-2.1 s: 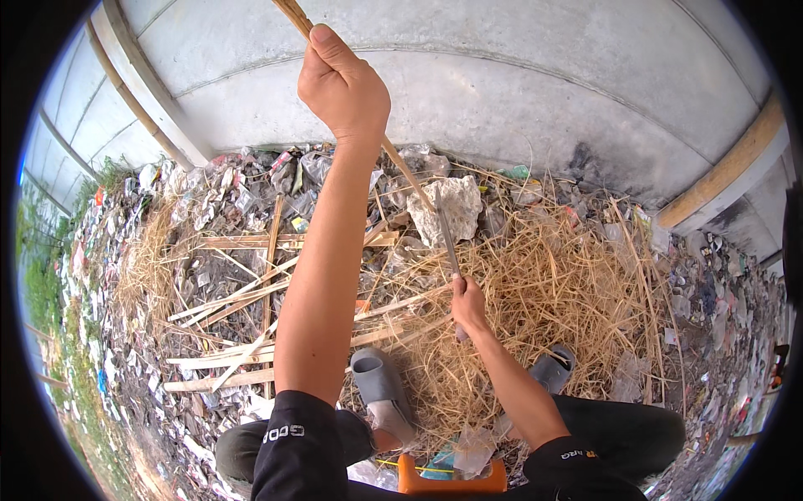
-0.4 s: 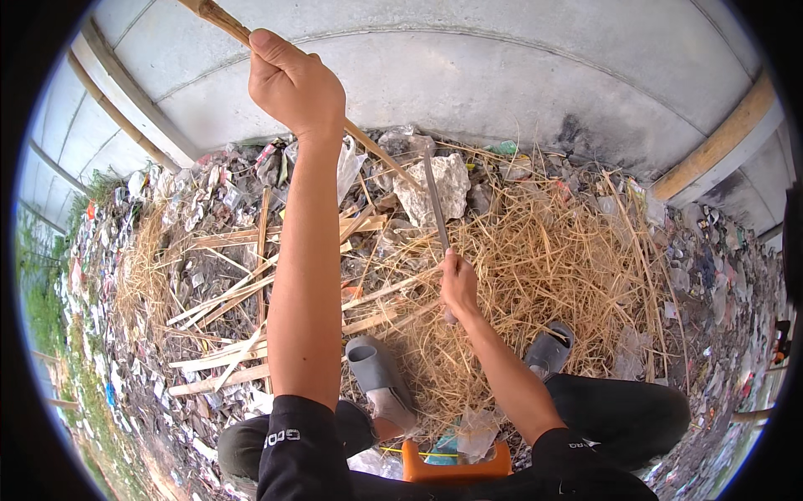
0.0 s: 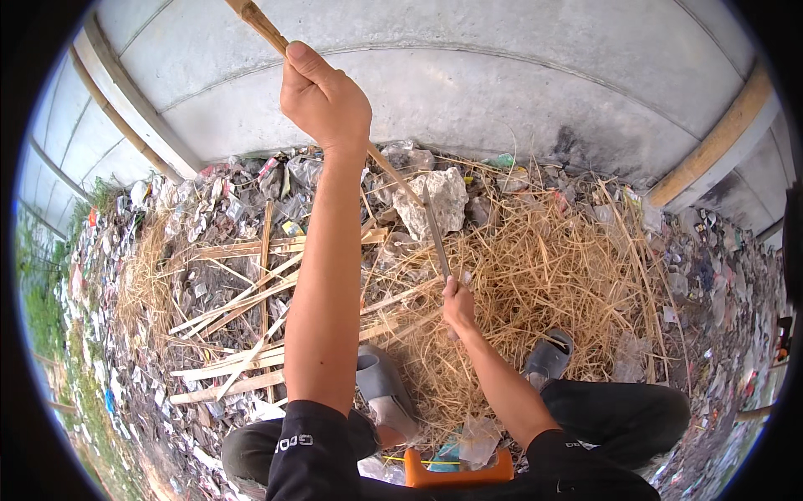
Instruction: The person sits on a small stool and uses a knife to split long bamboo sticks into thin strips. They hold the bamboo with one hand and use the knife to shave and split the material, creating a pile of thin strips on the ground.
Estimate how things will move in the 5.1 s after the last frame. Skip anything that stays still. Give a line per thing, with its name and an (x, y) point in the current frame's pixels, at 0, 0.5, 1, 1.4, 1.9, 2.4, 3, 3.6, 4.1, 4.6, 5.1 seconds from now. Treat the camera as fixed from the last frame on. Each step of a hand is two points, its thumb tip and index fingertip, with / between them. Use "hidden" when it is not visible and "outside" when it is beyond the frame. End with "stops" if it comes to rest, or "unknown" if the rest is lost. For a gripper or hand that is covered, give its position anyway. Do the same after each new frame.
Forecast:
machete with brown handle: (438, 244) (445, 254) (465, 221) (476, 199) (442, 253) (428, 236) (483, 158) (526, 165) (457, 190) (447, 192) (445, 250)
thin bamboo stick with knobby node: (329, 100) (351, 94) (350, 92) (341, 105) (298, 121) (310, 109) (314, 112) (304, 114) (274, 132) (248, 155) (257, 201)
left hand: (278, 49)/(318, 81) (308, 34)/(341, 69) (296, 24)/(322, 79) (293, 36)/(323, 89) (238, 63)/(277, 110) (266, 39)/(309, 75) (269, 47)/(310, 70) (255, 56)/(299, 83) (214, 89)/(264, 101) (193, 121)/(230, 126) (200, 185)/(251, 200)
right hand: (452, 273)/(444, 287) (449, 281)/(442, 296) (456, 269)/(444, 281) (457, 270)/(445, 277) (452, 273)/(445, 296) (442, 265)/(436, 288) (478, 227)/(454, 234) (481, 254)/(452, 252) (450, 256)/(434, 269) (445, 259)/(431, 275) (456, 282)/(450, 303)

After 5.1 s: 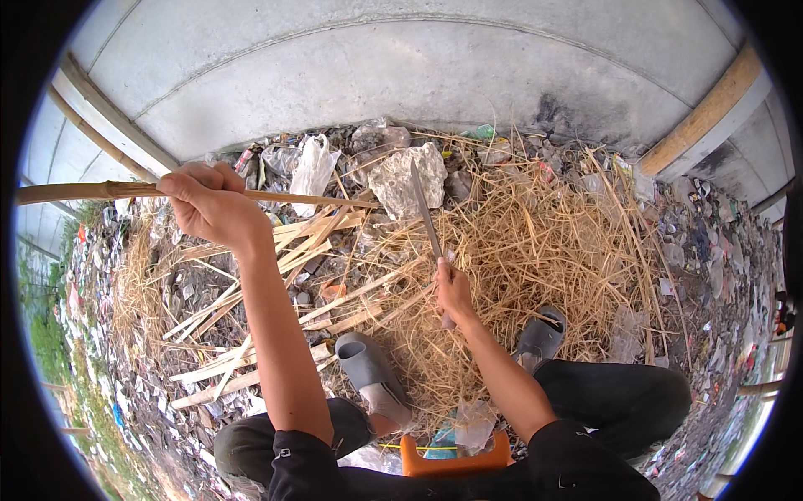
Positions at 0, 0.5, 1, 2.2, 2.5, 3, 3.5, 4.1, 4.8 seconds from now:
machete with brown handle: (429, 228) (446, 226) (412, 228) (418, 188) (396, 224) (431, 210) (420, 210) (411, 207) (433, 165)
thin bamboo stick with knobby node: (213, 192) (217, 122) (269, 91) (250, 113) (254, 128) (205, 139) (237, 115) (253, 93) (231, 111)
left hand: (156, 183)/(208, 191) (148, 102)/(220, 120) (198, 60)/(274, 110) (189, 62)/(245, 96) (238, 121)/(278, 144) (111, 141)/(187, 144) (147, 112)/(237, 130) (168, 89)/(250, 112) (152, 106)/(223, 121)
right hand: (442, 261)/(436, 283) (454, 259)/(447, 280) (421, 262)/(419, 269) (421, 253)/(408, 255) (414, 253)/(405, 264) (443, 248)/(423, 253) (430, 252)/(419, 255) (428, 251)/(416, 252) (436, 233)/(423, 243)

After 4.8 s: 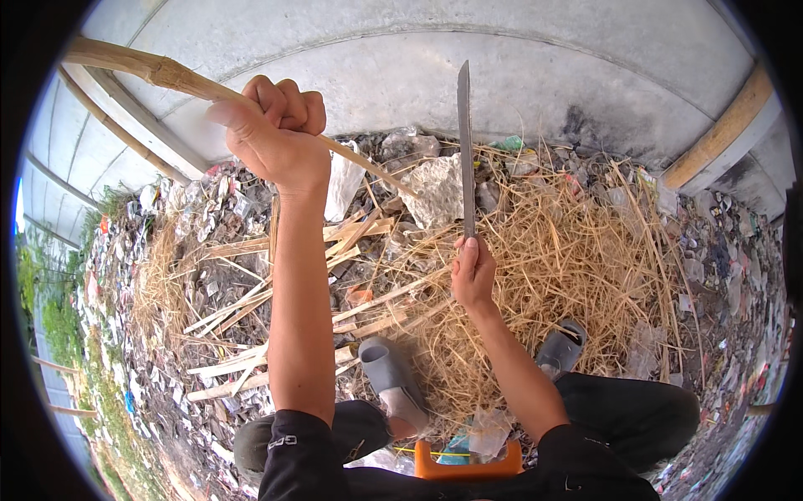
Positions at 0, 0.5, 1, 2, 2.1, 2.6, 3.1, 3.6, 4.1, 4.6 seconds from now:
machete with brown handle: (467, 175) (469, 172) (441, 174) (458, 203) (472, 204) (463, 221) (438, 241) (458, 234) (472, 214) (466, 225)
thin bamboo stick with knobby node: (276, 119) (270, 119) (282, 123) (246, 137) (249, 136) (302, 123) (339, 103) (313, 111) (295, 121) (327, 116)
left hand: (196, 110)/(266, 127) (196, 109)/(265, 135) (187, 110)/(258, 141) (180, 122)/(243, 140) (179, 134)/(246, 150) (242, 89)/(320, 129) (266, 79)/(342, 117) (237, 101)/(313, 115) (234, 110)/(306, 123) (274, 78)/(323, 103)
right hand: (467, 243)/(454, 252) (477, 237)/(464, 250) (467, 233)/(461, 250) (467, 258)/(454, 270) (462, 264)/(450, 273) (454, 267)/(442, 279) (446, 272)/(439, 285) (446, 274)/(436, 282) (451, 268)/(439, 277) (467, 257)/(453, 273)

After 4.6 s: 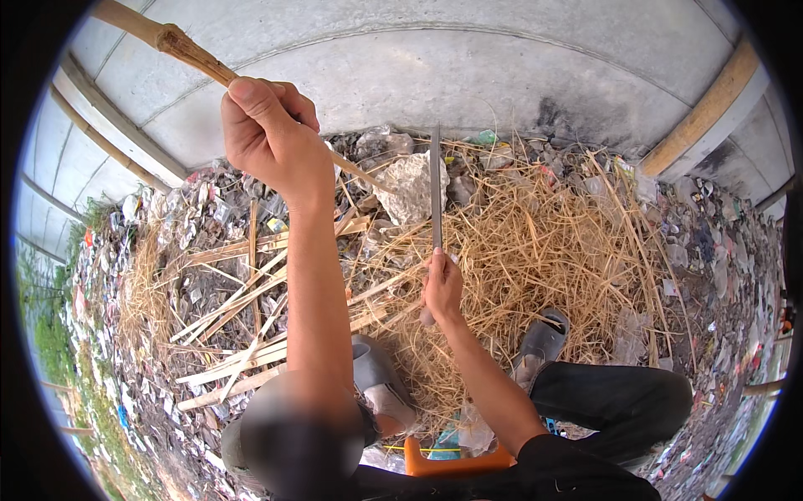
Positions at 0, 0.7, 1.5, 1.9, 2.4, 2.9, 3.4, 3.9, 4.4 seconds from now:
machete with brown handle: (437, 219) (408, 223) (569, 221) (599, 278) (554, 298) (692, 371) (681, 463) (608, 430) (586, 415)
thin bamboo stick with knobby node: (276, 115) (251, 125) (268, 82) (301, 104) (356, 142) (127, 86) (541, 95) (622, 262) (622, 262)
left hand: (233, 84)/(281, 105) (196, 101)/(241, 114) (200, 177)/(241, 167) (342, 364)/(387, 333) (421, 380)/(445, 367) unknown
right hand: (439, 251)/(427, 268) (417, 263)/(414, 278) (551, 300)/(540, 310) (570, 404)/(560, 393) (529, 440)/(526, 428) (650, 478)/(643, 467) (659, 460)/(655, 460) (584, 446)/(581, 449) (577, 424)/(585, 415)

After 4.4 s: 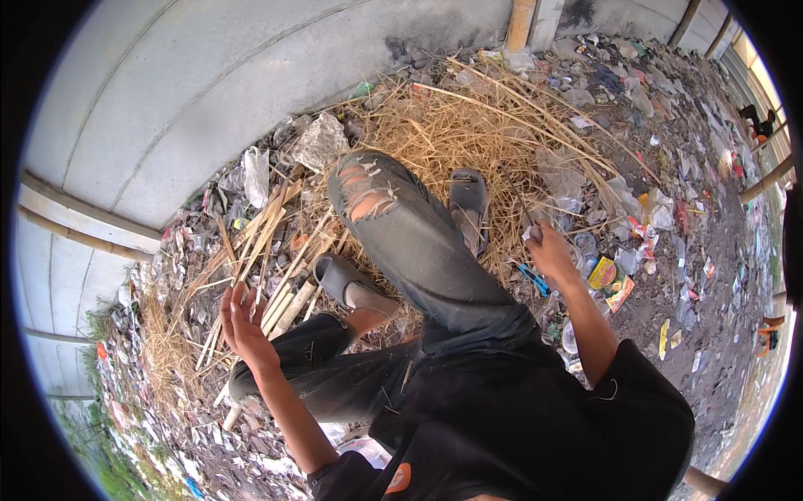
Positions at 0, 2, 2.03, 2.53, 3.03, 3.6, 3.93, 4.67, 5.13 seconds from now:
machete with brown handle: (533, 229) (483, 239) (483, 239) (483, 239) hidden hidden hidden hidden hidden
left hand: (237, 304)/(234, 287) (301, 308)/(295, 298) (300, 309)/(294, 299) (317, 319)/(306, 298) (299, 315)/(290, 304) (329, 333)/(322, 330) (302, 304)/(295, 302) (319, 288)/(305, 288) (317, 266)/(313, 269)
right hand: (529, 240)/(535, 233) (545, 308)/(548, 305) (546, 307)/(550, 304) (544, 299)/(555, 286) (542, 294)/(550, 284) (545, 252)/(549, 255) (487, 155)/(487, 155) (416, 158)/(417, 155) (415, 163)/(416, 160)

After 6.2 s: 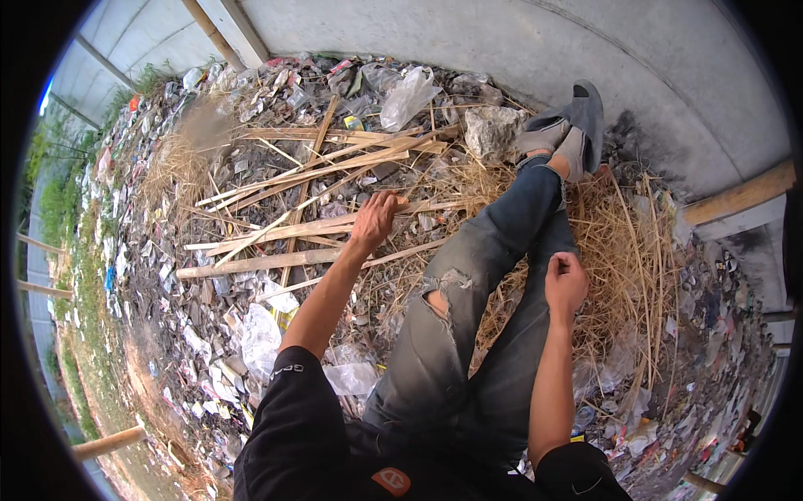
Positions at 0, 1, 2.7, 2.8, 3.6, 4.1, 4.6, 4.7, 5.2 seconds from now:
machete with brown handle: hidden hidden (517, 350) (520, 339) (562, 387) (577, 275) hidden (663, 256) (764, 356)
wide flat bamboo strip: (299, 233) hidden hidden (314, 37) (417, 44) (593, 71) (582, 49) (619, 60) (631, 63)
right hand: (553, 258)/(556, 257) (522, 270)/(502, 251) (495, 386)/(506, 382) (495, 382)/(506, 378) (570, 411)/(569, 413) (567, 345)/(574, 308) (743, 392)/(739, 327) (599, 361)/(607, 314) (730, 393)/(748, 332)

